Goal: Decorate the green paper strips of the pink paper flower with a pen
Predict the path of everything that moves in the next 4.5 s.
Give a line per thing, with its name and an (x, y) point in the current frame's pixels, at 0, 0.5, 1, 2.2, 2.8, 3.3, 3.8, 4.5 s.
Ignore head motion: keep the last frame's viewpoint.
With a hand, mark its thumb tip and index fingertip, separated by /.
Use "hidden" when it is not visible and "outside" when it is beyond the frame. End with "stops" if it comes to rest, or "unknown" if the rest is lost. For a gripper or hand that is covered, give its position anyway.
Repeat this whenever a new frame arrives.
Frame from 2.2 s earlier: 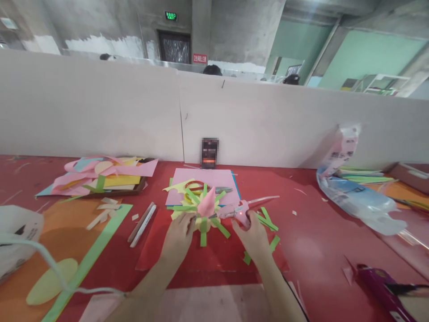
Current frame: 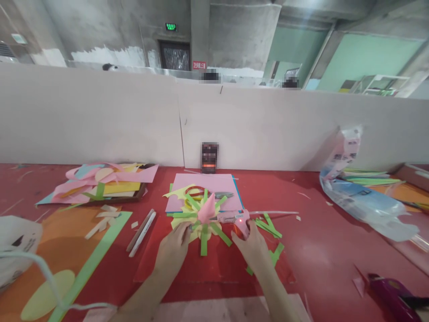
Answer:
left hand: (188, 229)/(193, 226) (187, 228)/(192, 225) (200, 240)/(202, 228) (198, 245)/(202, 227) (198, 244)/(202, 225) (199, 245)/(202, 227) (205, 249)/(207, 230) (205, 256)/(214, 253)

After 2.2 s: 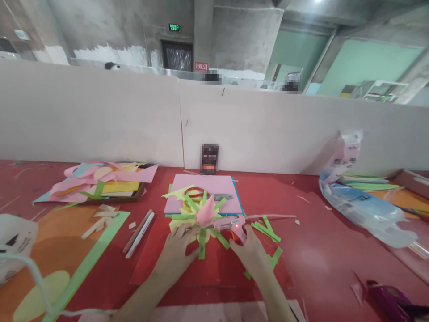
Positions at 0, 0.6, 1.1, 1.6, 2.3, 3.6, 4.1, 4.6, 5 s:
left hand: (197, 247)/(201, 229) (196, 247)/(201, 227) (198, 247)/(201, 229) (203, 251)/(206, 232) (204, 259)/(212, 256) (205, 262)/(210, 265) stops

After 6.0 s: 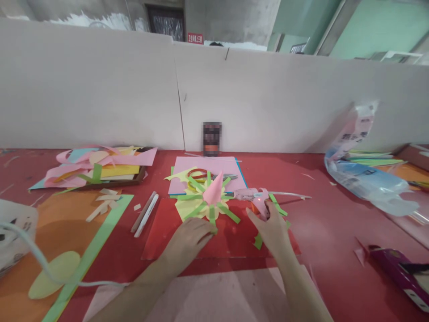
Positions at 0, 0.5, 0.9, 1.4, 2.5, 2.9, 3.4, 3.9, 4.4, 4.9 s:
pink hot glue gun: (257, 197) (260, 196) (262, 196) (257, 198) (242, 206) (242, 204) stops
left hand: (211, 233)/(217, 232) (206, 224)/(209, 212) (207, 226)/(209, 224) (211, 228)/(216, 231) (211, 230)/(213, 236) stops
right hand: (250, 208)/(260, 202) (251, 206)/(262, 203) (252, 206)/(262, 203) (256, 203)/(257, 207) (242, 214)/(248, 215) (242, 213)/(247, 213) (240, 209)/(245, 207) (243, 212)/(249, 212) (241, 209)/(247, 210) (240, 209)/(246, 210)

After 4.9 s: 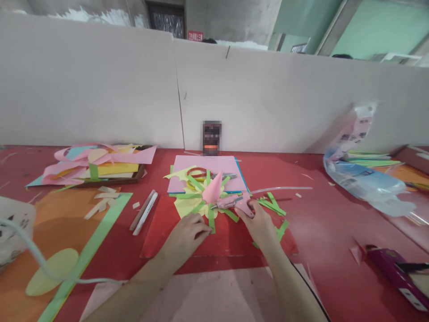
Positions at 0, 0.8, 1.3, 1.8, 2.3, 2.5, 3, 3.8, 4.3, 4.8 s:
pink hot glue gun: (241, 202) (240, 201) (239, 201) (240, 200) (241, 202) (241, 200) (242, 203) (242, 204) (241, 204) (256, 195)
left hand: (209, 230)/(212, 234) (209, 230)/(212, 233) (209, 230)/(212, 233) (210, 229)/(212, 235) (210, 229)/(212, 234) (210, 229)/(212, 235) (195, 214)/(191, 211) (190, 214)/(192, 213) (188, 212)/(192, 211) (195, 213)/(196, 209)
right hand: (239, 208)/(245, 209) (238, 208)/(243, 207) (237, 207)/(243, 208) (238, 208)/(243, 208) (238, 209)/(243, 209) (240, 208)/(245, 208) (240, 211)/(247, 213) (240, 211)/(247, 214) (241, 211)/(246, 212) (253, 203)/(255, 206)

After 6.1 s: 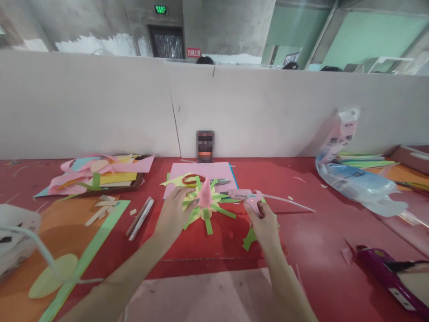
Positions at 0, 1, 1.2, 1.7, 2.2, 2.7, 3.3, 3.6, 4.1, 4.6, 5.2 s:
pink hot glue gun: (251, 198) (235, 205) (236, 205) (234, 205) (233, 206) (233, 206) (234, 206) (235, 206) (234, 206) (234, 206) (227, 207)
left hand: (196, 199)/(197, 193) (205, 229)/(199, 223) (202, 229)/(198, 227) (199, 228)/(198, 224) (198, 224)/(199, 225) (198, 223)/(197, 226) (195, 226)/(201, 223) (199, 225)/(199, 220) (194, 224)/(197, 220) (191, 222)/(195, 218) (190, 219)/(194, 215)
right hand: (248, 204)/(251, 205) (237, 206)/(238, 216) (238, 206)/(239, 214) (236, 208)/(239, 215) (232, 211)/(238, 216) (232, 211)/(238, 216) (233, 211)/(239, 217) (234, 211)/(239, 218) (233, 210)/(239, 217) (234, 211)/(239, 217) (225, 211)/(231, 215)

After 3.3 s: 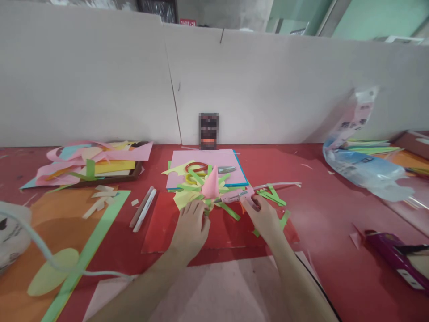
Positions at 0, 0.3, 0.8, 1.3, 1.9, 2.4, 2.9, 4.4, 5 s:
pink hot glue gun: (244, 194) (244, 194) (244, 195) (243, 195) (236, 195) (233, 197) (264, 189) (288, 187) (288, 187)
left hand: (203, 216)/(210, 213) (208, 215)/(208, 210) (202, 214)/(205, 210) (198, 211)/(202, 208) (198, 209)/(201, 205) (199, 209)/(202, 204) (198, 205)/(202, 204) (211, 222)/(218, 221) (221, 252)/(229, 226)
right hand: (244, 199)/(249, 206) (245, 199)/(249, 206) (244, 199)/(249, 206) (244, 200)/(249, 205) (236, 200)/(241, 204) (232, 203)/(238, 204) (272, 193)/(265, 195) (214, 190)/(219, 183) (245, 202)/(247, 185)

